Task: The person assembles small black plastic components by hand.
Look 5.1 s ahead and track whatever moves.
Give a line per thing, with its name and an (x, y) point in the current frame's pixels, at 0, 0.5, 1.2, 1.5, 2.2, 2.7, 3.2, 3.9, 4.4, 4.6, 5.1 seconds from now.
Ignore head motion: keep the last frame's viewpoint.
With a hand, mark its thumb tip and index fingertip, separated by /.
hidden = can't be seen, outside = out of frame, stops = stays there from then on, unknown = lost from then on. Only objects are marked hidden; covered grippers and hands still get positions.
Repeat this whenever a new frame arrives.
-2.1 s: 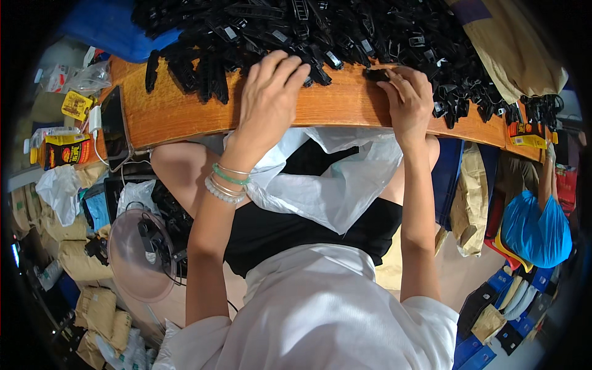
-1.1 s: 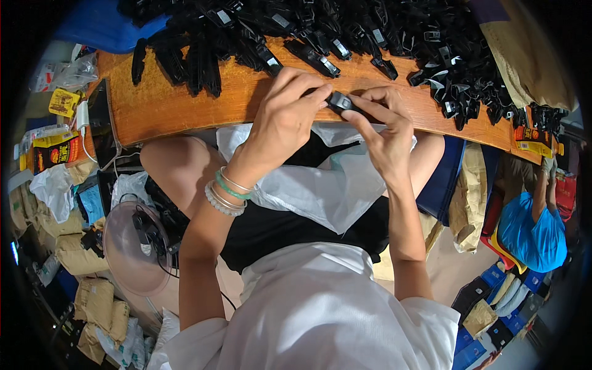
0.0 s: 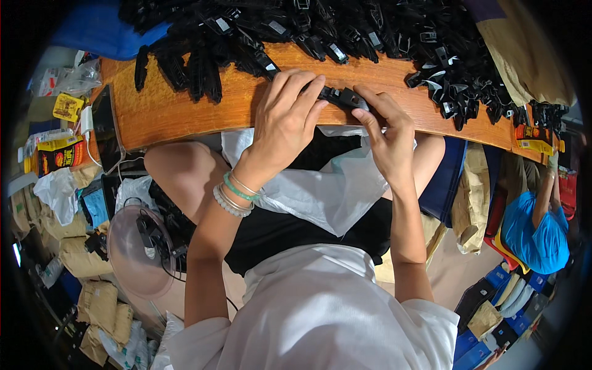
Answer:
long black plastic lever: (261, 59) (261, 59) (272, 71) (291, 84) (321, 99) (321, 99) (306, 148) hidden hidden hidden hidden
small black plastic clip: hidden hidden hidden hidden (402, 78) (347, 101) (327, 146) hidden hidden hidden hidden
small black plastic clip: hidden hidden hidden (396, 75) (368, 75) (368, 75) (368, 75) (343, 88) (349, 91) (330, 97) (313, 135)
long black plastic lever: hidden hidden hidden hidden (258, 54) (258, 54) (258, 54) (288, 83) (299, 92) (307, 99) (297, 135)
left hand: (320, 102)/(324, 78) (313, 106)/(326, 82) (267, 88)/(283, 66) (294, 108)/(300, 91) (299, 103)/(304, 89) (301, 103)/(307, 88) (293, 112)/(296, 93) (284, 105)/(296, 87) (283, 100)/(288, 80) (294, 104)/(297, 88) (297, 109)/(308, 77)
right hand: (355, 112)/(357, 91) (353, 118)/(358, 99) (395, 122)/(397, 107) (413, 90)/(418, 76) (394, 82)/(398, 68) (350, 111)/(352, 91) (343, 150)/(333, 132) (341, 99)/(346, 82) (351, 103)/(355, 85) (342, 110)/(341, 90) (324, 144)/(321, 124)

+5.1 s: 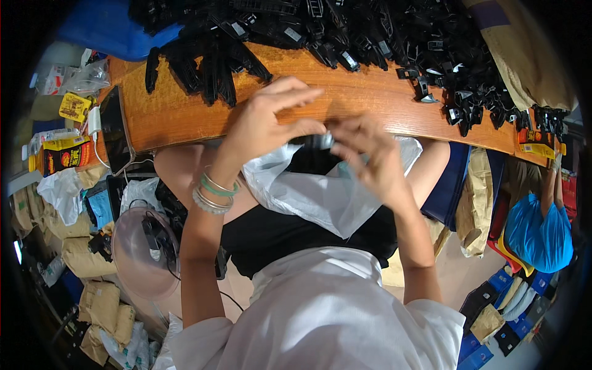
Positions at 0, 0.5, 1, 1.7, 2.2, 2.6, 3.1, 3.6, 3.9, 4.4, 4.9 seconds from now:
long black plastic lever: hidden (319, 51) (313, 68) (330, 112) (328, 133) hidden hidden hidden hidden hidden hidden
small black plastic clip: (423, 88) (425, 97) (348, 91) (353, 111) (343, 134) hidden hidden hidden hidden hidden hidden
long black plastic lever: hidden hidden hidden (312, 83) (314, 90) (304, 101) (332, 113) (335, 165) hidden hidden hidden
small black plastic clip: hidden hidden (405, 90) (405, 90) (405, 90) (402, 89) (355, 115) (350, 154) hidden hidden hidden
long black plastic lever: hidden hidden hidden (323, 81) (323, 81) (323, 81) (323, 81) (323, 81) (330, 93) (331, 102) (327, 104)
small black plastic clip: hidden hidden (410, 72) (410, 72) (410, 72) (410, 72) (410, 72) (410, 72) (409, 73) (363, 103) (342, 107)
left hand: (309, 115)/(320, 83) (322, 70)/(334, 53) (330, 78)/(324, 64) (316, 118)/(315, 103) (324, 126)/(323, 111) (326, 121)/(316, 105) (319, 119)/(317, 104) (323, 118)/(325, 99) (319, 103)/(325, 92) (314, 103)/(312, 87) (321, 113)/(323, 95)
right hand: (335, 149)/(332, 129) (426, 106)/(429, 94) (345, 99)/(349, 83) (361, 127)/(362, 109) (352, 148)/(350, 129) (412, 99)/(410, 81) (362, 128)/(365, 109) (365, 142)/(359, 121) (415, 83)/(417, 73) (362, 108)/(363, 91) (344, 125)/(349, 106)

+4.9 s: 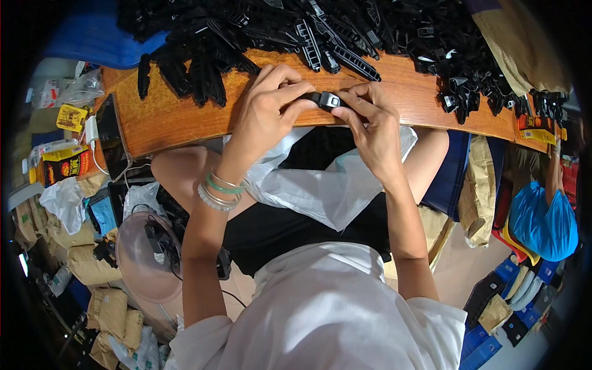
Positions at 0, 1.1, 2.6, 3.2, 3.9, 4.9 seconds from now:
small black plastic clip: hidden hidden (386, 83) (387, 71) (367, 96) hidden
long black plastic lever: hidden hidden (345, 60) (345, 60) (345, 60) (353, 83)
small black plastic clip: hidden hidden (390, 66) (390, 66) (390, 66) (377, 92)
left hand: (311, 108)/(312, 90) (328, 104)/(332, 89) (353, 98)/(361, 80) (349, 95)/(349, 80) (342, 90)/(353, 81) (339, 93)/(351, 74)
right hand: (336, 119)/(339, 99) (398, 87)/(406, 73) (380, 92)/(388, 77) (387, 85)/(392, 67) (373, 112)/(380, 99) (375, 103)/(378, 84)

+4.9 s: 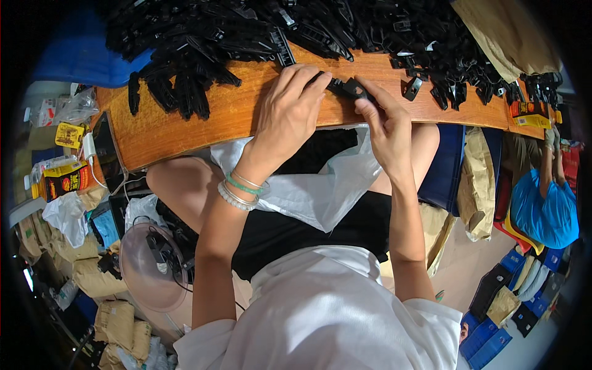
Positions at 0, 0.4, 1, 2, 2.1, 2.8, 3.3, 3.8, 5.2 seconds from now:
small black plastic clip: (356, 91) (342, 88) hidden hidden hidden hidden hidden hidden hidden
long black plastic lever: (282, 48) (282, 48) (281, 60) (315, 105) (319, 149) hidden hidden hidden hidden
small black plastic clip: (413, 89) (413, 89) (412, 88) (330, 104) (335, 142) hidden hidden hidden hidden
long black plastic lever: hidden hidden hidden hidden hidden (318, 85) (318, 86) (329, 93) hidden
small black plastic clip: hidden hidden hidden hidden hidden (389, 76) (376, 93) (347, 93) hidden
long black plastic lever: hidden hidden hidden hidden hidden (265, 83) (247, 87) stops
long black plastic lever: hidden hidden hidden hidden hidden hidden (317, 63) (317, 63) (324, 87)
left hand: (318, 96)/(328, 76) (317, 97)/(327, 76) (282, 76)/(300, 56) (314, 111)/(316, 96) (319, 109)/(322, 90) (333, 105)/(333, 88) (331, 107)/(332, 97) (306, 98)/(316, 83) (318, 105)/(317, 87)
right hand: (356, 102)/(357, 83) (352, 100)/(354, 84) (427, 98)/(427, 85) (345, 117)/(342, 98) (351, 140)/(347, 121) (385, 86)/(390, 78) (376, 105)/(387, 96) (351, 103)/(351, 87) (385, 90)/(384, 72)

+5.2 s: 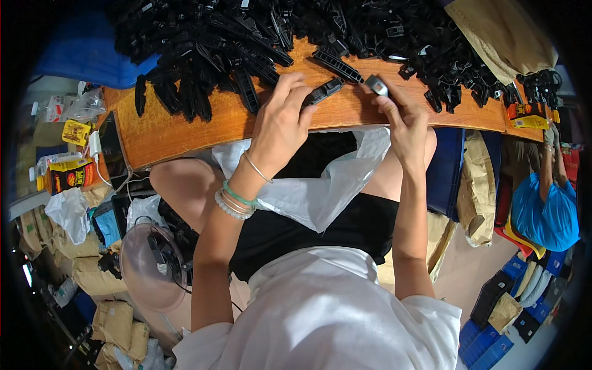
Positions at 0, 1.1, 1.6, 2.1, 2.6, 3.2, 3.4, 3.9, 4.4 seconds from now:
long black plastic lever: (338, 66) (337, 68) (332, 100) (337, 104) (334, 108) hidden hidden hidden hidden
small black plastic clip: hidden (403, 67) (386, 80) (368, 102) (349, 109) hidden hidden hidden hidden
long black plastic lever: hidden hidden (267, 75) (267, 75) (267, 75) (295, 83) (329, 88) (331, 90) (327, 144)
small black plastic clip: hidden hidden hidden hidden hidden (405, 76) (384, 74) (352, 89) (341, 139)
left hand: (315, 109)/(313, 93) (340, 83)/(356, 67) (321, 108)/(321, 95) (322, 109)/(324, 95) (329, 113)/(332, 99) (302, 90)/(306, 79) (339, 103)/(333, 95) (315, 94)/(316, 79) (284, 102)/(287, 88)
right hand: (379, 94)/(379, 78) (400, 71)/(397, 57) (374, 84)/(382, 81) (366, 110)/(370, 96) (358, 120)/(356, 101) (412, 85)/(411, 77) (386, 81)/(388, 72) (355, 100)/(356, 85) (356, 133)/(348, 119)

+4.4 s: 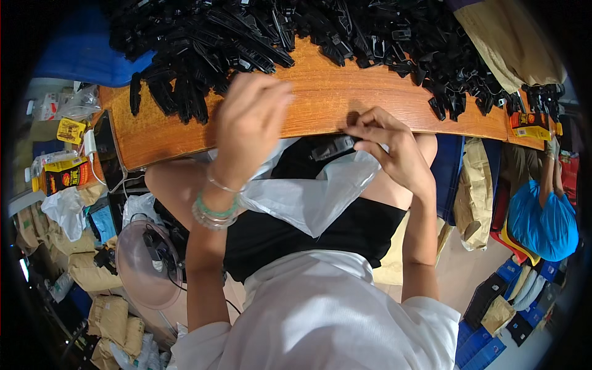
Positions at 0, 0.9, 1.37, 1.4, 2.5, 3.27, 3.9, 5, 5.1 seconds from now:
small black plastic clip: hidden hidden hidden hidden (388, 72) (339, 91) hidden hidden hidden
long black plastic lever: hidden hidden hidden hidden hidden hidden (314, 38) (315, 102) (319, 104)
small black plastic clip: hidden hidden hidden hidden hidden hidden (375, 72) (344, 105) (346, 107)
left hand: (285, 104)/(289, 90) (300, 103)/(301, 88) (304, 107)/(302, 92) (303, 106)/(302, 92) (324, 115)/(330, 99) (303, 98)/(305, 83) (317, 71)/(330, 52) (301, 106)/(304, 90) (302, 107)/(305, 90)
right hand: (358, 138)/(351, 123) (380, 54)/(371, 29) (347, 106)/(342, 89) (348, 107)/(343, 91) (383, 82)/(386, 67) (346, 100)/(344, 85) (366, 93)/(369, 80) (352, 114)/(350, 95) (352, 117)/(351, 96)

